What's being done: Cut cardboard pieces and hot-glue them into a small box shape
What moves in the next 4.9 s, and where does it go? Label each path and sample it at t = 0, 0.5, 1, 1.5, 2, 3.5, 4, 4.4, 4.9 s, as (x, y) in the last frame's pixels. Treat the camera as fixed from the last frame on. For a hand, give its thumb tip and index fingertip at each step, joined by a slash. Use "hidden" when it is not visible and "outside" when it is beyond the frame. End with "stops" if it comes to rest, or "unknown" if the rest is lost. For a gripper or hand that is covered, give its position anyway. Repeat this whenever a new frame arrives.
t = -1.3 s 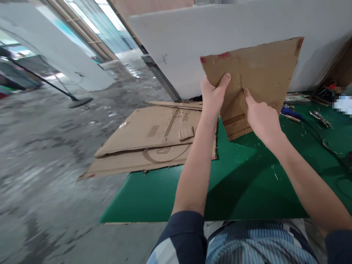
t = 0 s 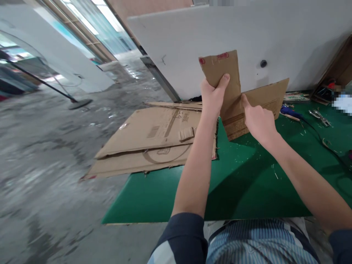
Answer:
large L-shaped printed cardboard sheet: (239, 101) (241, 103) (240, 102) (238, 102) (239, 103) (242, 104) (240, 103) (247, 150) (247, 155)
utility knife: (241, 96) (245, 109) (243, 102) (244, 111) (243, 109) (245, 117) (247, 138) (319, 95) (288, 123)
left hand: (228, 73)/(226, 72) (227, 74)/(226, 73) (227, 73)/(226, 73) (226, 72)/(223, 71) (227, 71)/(224, 72) (226, 73)/(221, 71) (222, 70)/(218, 70) (215, 106)/(212, 106) (250, 126)/(239, 116)
right hand: (253, 116)/(245, 94) (258, 130)/(248, 108) (252, 121)/(245, 99) (253, 133)/(248, 113) (250, 125)/(245, 107) (252, 136)/(247, 117) (255, 155)/(250, 139) (309, 115)/(305, 111) (287, 128)/(286, 122)

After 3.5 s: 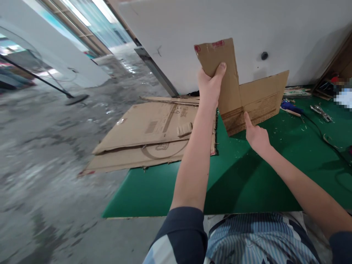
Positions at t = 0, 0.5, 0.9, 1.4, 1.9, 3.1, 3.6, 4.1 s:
large L-shaped printed cardboard sheet: (241, 97) (240, 96) (246, 146) (246, 150) (247, 153) (244, 159) (260, 152) (280, 106)
small rectangular cardboard piece: hidden hidden (247, 108) (249, 107) (257, 117) (256, 129) (264, 116) (254, 79)
utility knife: (244, 111) (247, 133) (322, 88) (288, 118) (291, 115) (298, 122) stops
left hand: (224, 63)/(219, 62) (220, 60)/(216, 61) (213, 99)/(211, 100) (249, 121)/(239, 111) (239, 112)/(239, 107) (240, 126)/(241, 127) (245, 119)/(245, 118) (252, 92)/(247, 89)
right hand: (252, 132)/(246, 112) (255, 150)/(249, 134) (310, 110)/(306, 106) (287, 123)/(286, 117) (291, 123)/(290, 112) (269, 137)/(273, 116) (287, 108)/(283, 96) (269, 65)/(261, 38)

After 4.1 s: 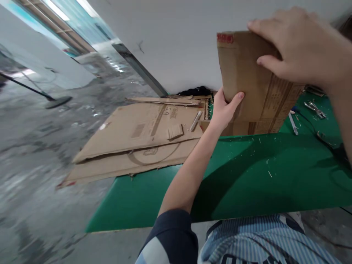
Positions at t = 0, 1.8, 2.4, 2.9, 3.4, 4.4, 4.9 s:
large L-shaped printed cardboard sheet: (272, 106) (276, 111) (282, 97) (261, 103) (258, 107) (268, 84) (263, 90)
small rectangular cardboard piece: (245, 77) (258, 84) (255, 82) (232, 82) (235, 89) (243, 79) (236, 77)
left hand: (244, 90)/(238, 87) (254, 106)/(249, 95) (251, 98)/(245, 87) (227, 82)/(226, 83) (235, 91)/(231, 90) (245, 95)/(235, 81) (237, 92)/(227, 81)
right hand: (259, 61)/(251, 30) (294, 10)/(276, 25) unknown

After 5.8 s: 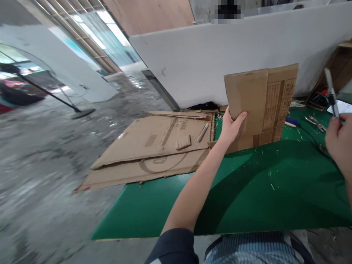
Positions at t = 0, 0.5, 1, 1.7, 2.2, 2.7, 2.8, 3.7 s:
utility knife: (332, 95) (270, 78) (268, 81) (284, 74) (287, 69) (287, 80) (286, 84) (283, 87)
right hand: (332, 119)/(333, 113) (279, 104)/(278, 83) (276, 106)/(278, 87) (292, 90)/(284, 86) (294, 81)/(292, 96) (291, 105)/(286, 96) (289, 110)/(285, 96) (286, 112)/(286, 95)

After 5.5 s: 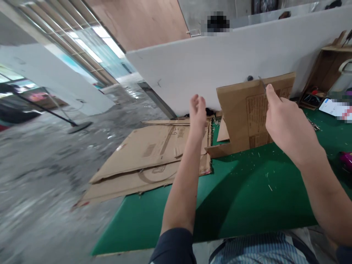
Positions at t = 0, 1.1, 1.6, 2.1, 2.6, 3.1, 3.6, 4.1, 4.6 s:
utility knife: (264, 86) (262, 83) (265, 91) (265, 86) (266, 90) (268, 99) (265, 95) (263, 89) (264, 91)
left hand: (205, 98)/(204, 95) (254, 88)/(243, 94) (255, 84)/(249, 88) (256, 74)/(251, 86) (258, 75)/(252, 88) (259, 76)/(253, 89) (255, 74)/(249, 86) (255, 73)/(247, 88) (257, 73)/(253, 87)
right hand: (266, 107)/(268, 85) (267, 106)/(265, 83) (268, 110)/(265, 87) (266, 100)/(264, 80) (270, 112)/(267, 87) (277, 128)/(271, 103) (271, 116)/(266, 94) (263, 109)/(262, 85) (265, 118)/(265, 92)

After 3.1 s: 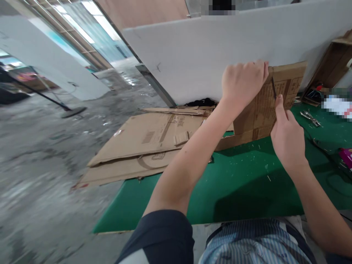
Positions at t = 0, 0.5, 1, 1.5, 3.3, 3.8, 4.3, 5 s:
large L-shaped printed cardboard sheet: (260, 110) (257, 107) (255, 109) (257, 107) (252, 99) stops
utility knife: (274, 89) (271, 84) (270, 79) (271, 81) (267, 87) (267, 85) (264, 84) (263, 82)
right hand: (281, 119)/(276, 94) (276, 107)/(272, 84) (268, 99)/(269, 74) (269, 109)/(271, 82) (273, 115)/(271, 85) (272, 114)/(269, 86) (270, 112)/(266, 87) (272, 107)/(264, 83)

